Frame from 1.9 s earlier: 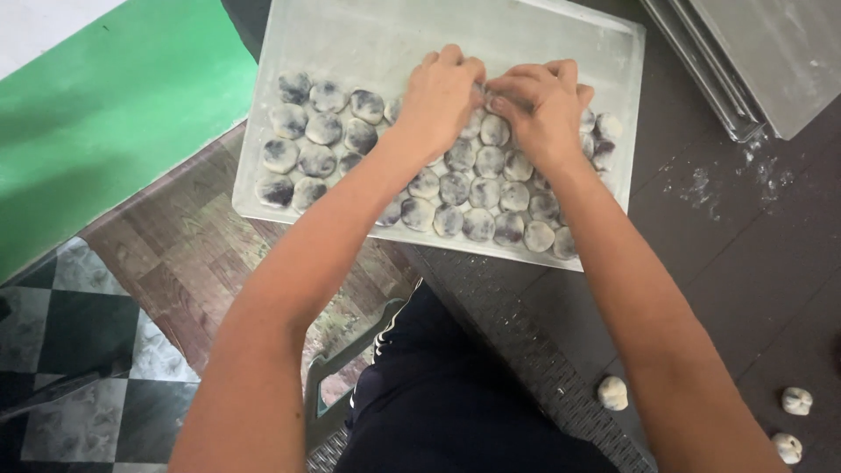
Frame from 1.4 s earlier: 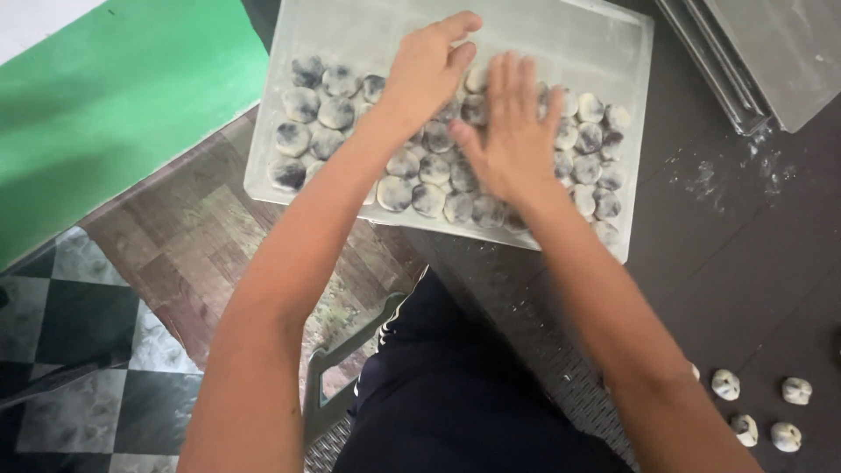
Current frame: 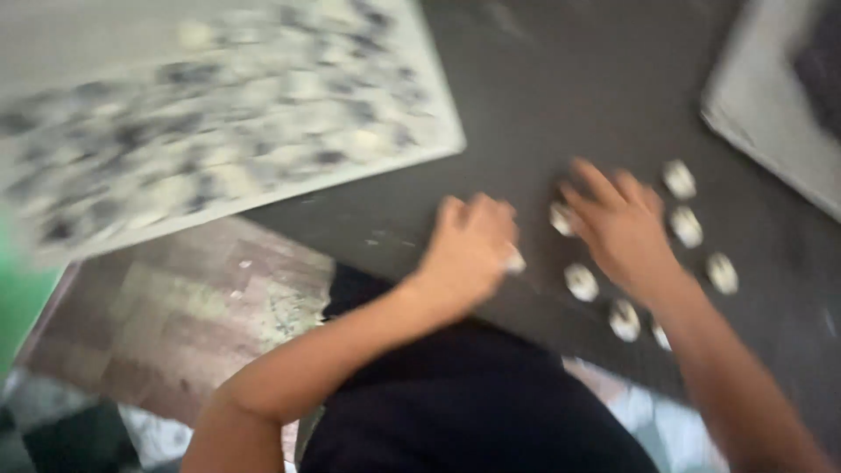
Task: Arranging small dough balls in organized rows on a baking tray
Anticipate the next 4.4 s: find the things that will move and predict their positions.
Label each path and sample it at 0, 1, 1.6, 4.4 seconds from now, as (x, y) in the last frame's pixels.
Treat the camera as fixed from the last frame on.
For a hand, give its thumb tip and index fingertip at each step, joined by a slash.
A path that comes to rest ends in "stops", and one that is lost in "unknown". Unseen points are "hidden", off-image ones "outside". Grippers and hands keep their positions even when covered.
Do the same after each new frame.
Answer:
white and purple dough ball: (513, 260) (101, 36) hidden hidden
white and purple dough ball: (564, 218) (127, 38) (87, 38) hidden
left hand: (506, 245)/(506, 232) (96, 26)/(58, 9) (137, 47)/(110, 27) (329, 62)/(357, 53)
right hand: (567, 215)/(562, 186) (146, 34)/(143, 25) (134, 31)/(103, 27) (676, 187)/(681, 179)

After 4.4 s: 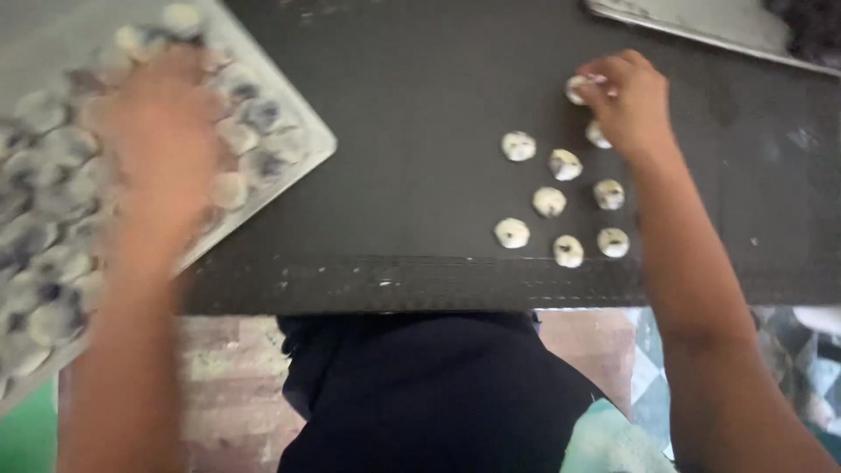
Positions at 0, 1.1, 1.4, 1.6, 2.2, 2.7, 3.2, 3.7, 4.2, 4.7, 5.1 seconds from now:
white and purple dough ball: (581, 89) outside outside outside hidden hidden hidden hidden hidden hidden hidden
white and purple dough ball: (518, 146) (22, 195) outside outside hidden hidden hidden hidden hidden hidden hidden
white and purple dough ball: (599, 134) hidden hidden hidden hidden hidden hidden (405, 121) outside outside outside
left hand: (152, 94)/(182, 69) outside outside outside outside outside (383, 229)/(400, 215) (114, 366)/(119, 333) outside outside outside
right hand: (578, 86)/(581, 75) outside outside outside outside outside (566, 112)/(554, 87) (408, 129)/(402, 103) outside outside outside

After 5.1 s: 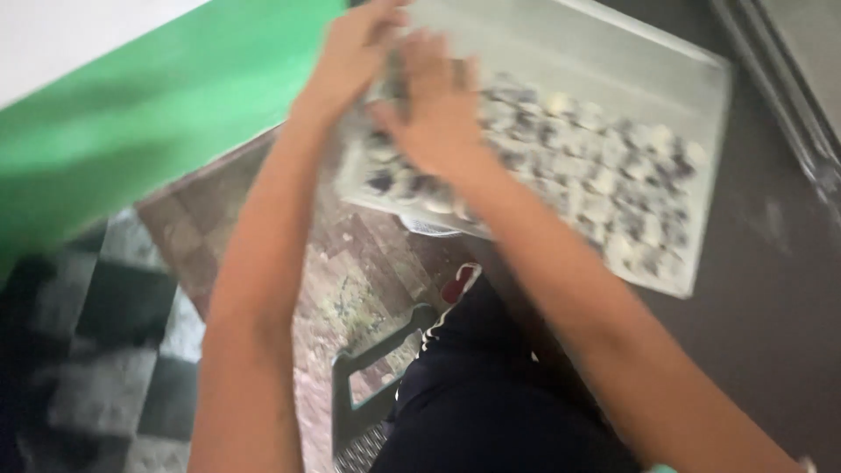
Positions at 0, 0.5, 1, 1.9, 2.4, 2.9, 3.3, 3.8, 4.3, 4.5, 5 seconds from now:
white and purple dough ball: outside outside outside outside outside outside outside (738, 122) (728, 109) (714, 113) hidden
white and purple dough ball: outside outside outside outside outside outside outside (749, 288) (682, 99) (660, 112) (665, 112)
left hand: (399, 36)/(404, 21) (660, 120)/(693, 71) (586, 350)/(613, 333) (543, 317)/(559, 298) (683, 351)/(697, 342) outside outside (700, 91)/(692, 91) (702, 85)/(704, 75) (673, 101)/(683, 82) (681, 109)/(688, 98)
right hand: (374, 106)/(407, 41) (505, 125)/(511, 119) (616, 327)/(667, 262) (634, 221)/(683, 168) (638, 178)/(708, 134) outside outside (726, 112)/(717, 115) (727, 104)/(721, 98) (715, 105)/(698, 96) (680, 150)/(716, 107)

